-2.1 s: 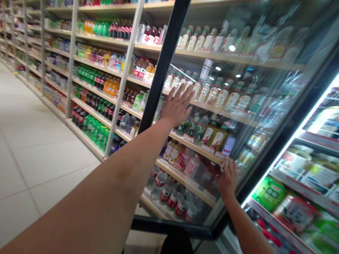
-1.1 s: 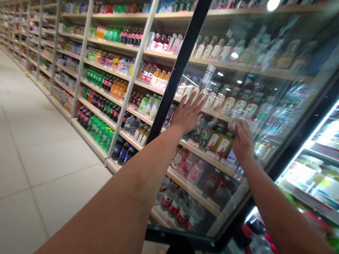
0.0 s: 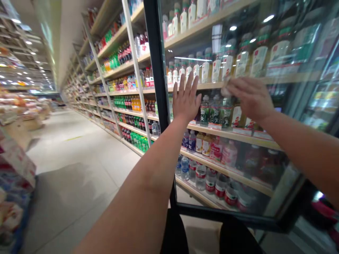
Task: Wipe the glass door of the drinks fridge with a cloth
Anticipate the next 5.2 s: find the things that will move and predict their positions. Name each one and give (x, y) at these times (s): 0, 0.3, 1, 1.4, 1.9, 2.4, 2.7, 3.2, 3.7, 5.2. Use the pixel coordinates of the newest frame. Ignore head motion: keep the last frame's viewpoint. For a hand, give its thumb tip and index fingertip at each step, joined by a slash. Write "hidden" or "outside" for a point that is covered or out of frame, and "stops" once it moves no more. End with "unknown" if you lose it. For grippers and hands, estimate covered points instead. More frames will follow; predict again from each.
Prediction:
small crumpled beige cloth: (227, 90) (283, 26) (242, 77) (232, 86) (256, 29) (217, 98) (236, 55) (222, 74) (206, 125) (220, 65)
right hand: (238, 92)/(228, 87) (282, 33)/(282, 25) (250, 84)/(242, 73) (240, 95)/(232, 84) (255, 40)/(257, 15) (227, 103)/(214, 98) (243, 64)/(234, 50) (231, 80)/(218, 71) (213, 133)/(202, 125) (231, 73)/(220, 58)

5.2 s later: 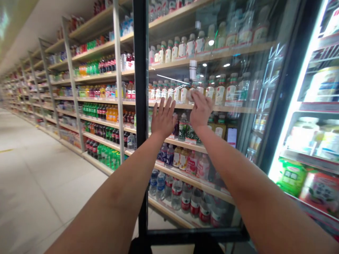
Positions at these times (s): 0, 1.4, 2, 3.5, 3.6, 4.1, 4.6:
small crumpled beige cloth: (192, 96) (204, 94) (177, 157) (182, 156) (198, 133) (193, 179) (213, 139)
left hand: (177, 116)/(176, 101) (177, 117)/(175, 102) (169, 141)/(171, 128) (165, 157)/(166, 145) stops
right hand: (200, 103)/(192, 91) (209, 99)/(200, 89) (183, 166)/(174, 162) (188, 161)/(180, 155) (204, 141)/(197, 131) (199, 184)/(191, 183) (217, 147)/(211, 138)

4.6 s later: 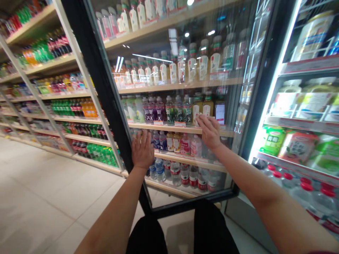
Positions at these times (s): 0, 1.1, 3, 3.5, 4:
small crumpled beige cloth: (199, 119) (230, 96) (233, 175) (230, 149) (225, 118)
right hand: (203, 127)/(196, 119) (233, 103)/(231, 92) (215, 169)/(217, 166) unknown

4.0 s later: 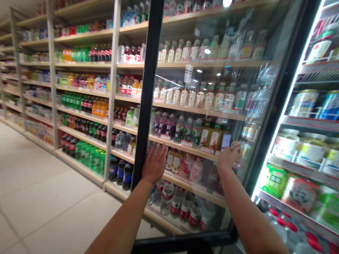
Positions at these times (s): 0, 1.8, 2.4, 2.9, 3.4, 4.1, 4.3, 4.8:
small crumpled beige cloth: (236, 147) (228, 136) (161, 133) (231, 125) (239, 143) (173, 152) (172, 159) (170, 181)
left hand: (164, 158)/(168, 147) (165, 159)/(168, 149) (165, 159)/(168, 150) (164, 160)/(168, 149) (163, 160)/(167, 148) (170, 162)/(177, 155) (175, 165)/(184, 156) (170, 185)/(175, 180)
right hand: (227, 147)/(235, 141) (223, 141)/(228, 130) (168, 140)/(157, 134) (232, 132)/(231, 123) (234, 146)/(236, 139) (172, 162)/(165, 154) (178, 166)/(172, 158) (200, 169)/(203, 159)

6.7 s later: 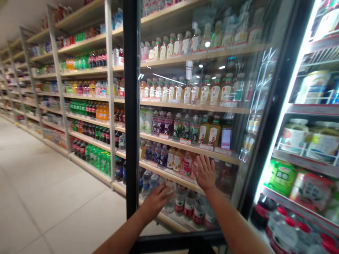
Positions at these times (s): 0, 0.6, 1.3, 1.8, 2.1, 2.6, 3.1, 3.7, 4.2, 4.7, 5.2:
small crumpled beige cloth: (168, 189) (161, 133) (168, 142) (184, 196) (173, 155) (166, 175) (154, 142) (169, 202) (160, 114) (189, 180) (184, 172)
left hand: (168, 196)/(174, 191) (163, 145)/(170, 136) (168, 151)/(174, 144) (185, 203)/(187, 200) (171, 164)/(177, 159) (163, 181)/(172, 176) (154, 151)/(162, 145) (168, 208)/(173, 205) (156, 122)/(164, 115) (189, 187)/(191, 184) (184, 181)/(187, 176)
right hand: (197, 167)/(198, 157) (198, 168)/(198, 158) (198, 168)/(198, 158) (198, 168)/(199, 158) (198, 168)/(198, 158) (198, 168)/(198, 158) (198, 169)/(199, 159) (198, 168)/(199, 159) (199, 169)/(199, 159) (198, 169)/(199, 159) (184, 182)/(182, 170)

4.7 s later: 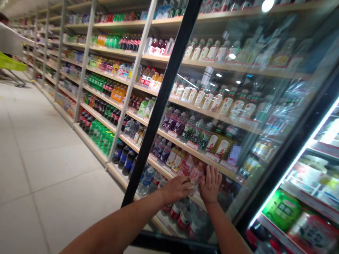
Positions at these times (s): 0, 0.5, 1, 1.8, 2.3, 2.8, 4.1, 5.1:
small crumpled beige cloth: (193, 185) (190, 175) (179, 184) (219, 154) (229, 161) (243, 144) (225, 163) (188, 120)
left hand: (192, 191)/(194, 189) (188, 184)/(191, 180) (177, 161)/(182, 150) stops
right hand: (204, 176)/(208, 167) (188, 184)/(191, 173) (184, 197)/(174, 188) (219, 163)/(214, 155) (228, 170)/(225, 160) (241, 154)/(237, 145) (224, 172)/(220, 162) (188, 130)/(181, 123)

